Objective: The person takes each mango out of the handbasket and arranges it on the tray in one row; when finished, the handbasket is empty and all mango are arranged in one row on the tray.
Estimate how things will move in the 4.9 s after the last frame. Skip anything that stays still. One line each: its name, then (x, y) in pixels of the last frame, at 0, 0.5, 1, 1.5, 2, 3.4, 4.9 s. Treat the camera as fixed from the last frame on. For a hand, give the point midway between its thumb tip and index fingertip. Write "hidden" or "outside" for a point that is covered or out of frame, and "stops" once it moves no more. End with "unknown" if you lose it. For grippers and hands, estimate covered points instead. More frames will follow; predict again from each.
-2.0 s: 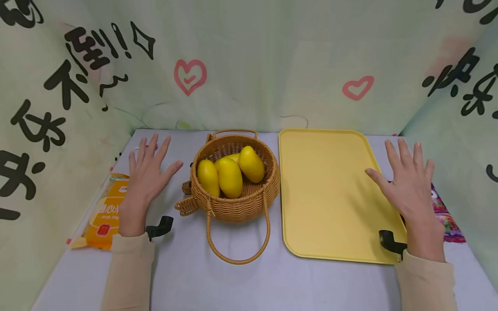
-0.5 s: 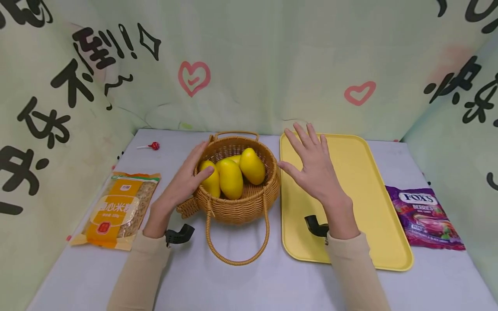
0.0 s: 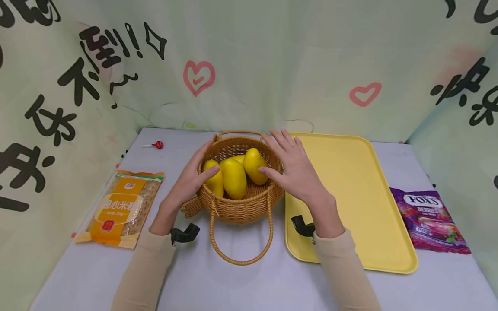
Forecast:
yellow mango: (234, 179) (234, 179) (234, 179) (234, 179) (234, 179) (233, 187) (290, 139)
right hand: (266, 153) (247, 159) (241, 162) (235, 167) (235, 171) (241, 188) (297, 137)

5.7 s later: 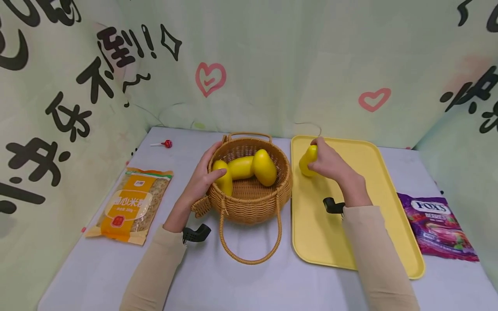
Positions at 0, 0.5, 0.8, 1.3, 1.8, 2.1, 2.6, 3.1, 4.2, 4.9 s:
yellow mango: (310, 161) (310, 155) (308, 153) (305, 149) stops
right hand: (315, 154) (316, 149) (315, 147) (315, 145) (314, 147) (312, 147) (314, 136) (310, 128) (268, 143) (255, 159)

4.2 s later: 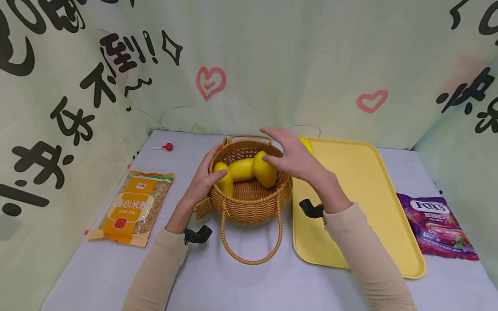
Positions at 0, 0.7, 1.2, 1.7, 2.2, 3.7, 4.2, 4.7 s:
yellow mango: (265, 170) (265, 170) (265, 170) (262, 173) (263, 175) (256, 172) (272, 162) (297, 149)
right hand: (268, 145) (255, 160) (255, 165) (258, 166) (266, 170) (259, 170) (275, 160) (300, 146)

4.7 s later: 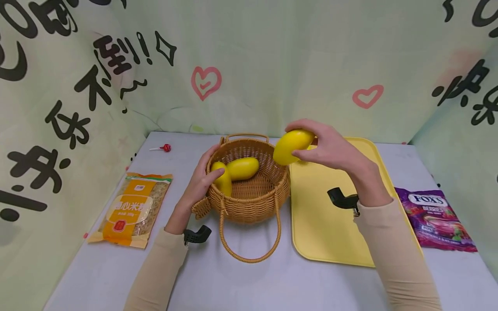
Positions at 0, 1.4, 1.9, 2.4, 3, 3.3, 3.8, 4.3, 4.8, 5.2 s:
yellow mango: (293, 147) (327, 162) (326, 155) (322, 151) stops
right hand: (296, 143) (328, 156) (332, 150) (330, 145) (330, 142) (331, 142) (335, 141) (336, 135) (327, 129) (307, 127)

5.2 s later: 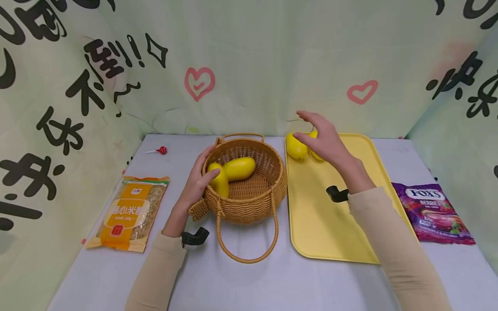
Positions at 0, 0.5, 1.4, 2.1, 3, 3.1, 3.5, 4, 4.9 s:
yellow mango: (219, 180) (219, 180) (219, 180) (219, 181) (223, 190) (224, 192) (228, 193) (233, 194) (242, 177)
right hand: (301, 125) (272, 139) (237, 174) (231, 184) (230, 189) (231, 192) (236, 204) (238, 194) (250, 175)

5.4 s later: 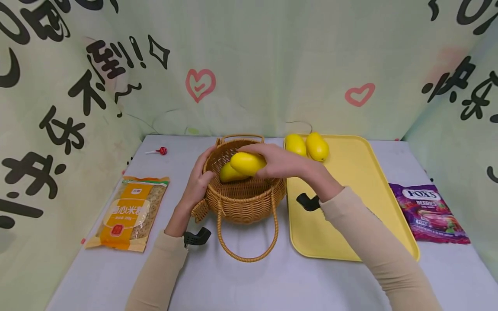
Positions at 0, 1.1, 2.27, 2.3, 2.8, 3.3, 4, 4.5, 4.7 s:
yellow mango: (248, 163) (277, 143) (326, 134) (327, 134) (338, 139) (339, 149) (342, 148) (337, 146) (336, 145)
right hand: (254, 163) (280, 143) (329, 133) (331, 133) (342, 137) (346, 144) (350, 147) (344, 145) (342, 144)

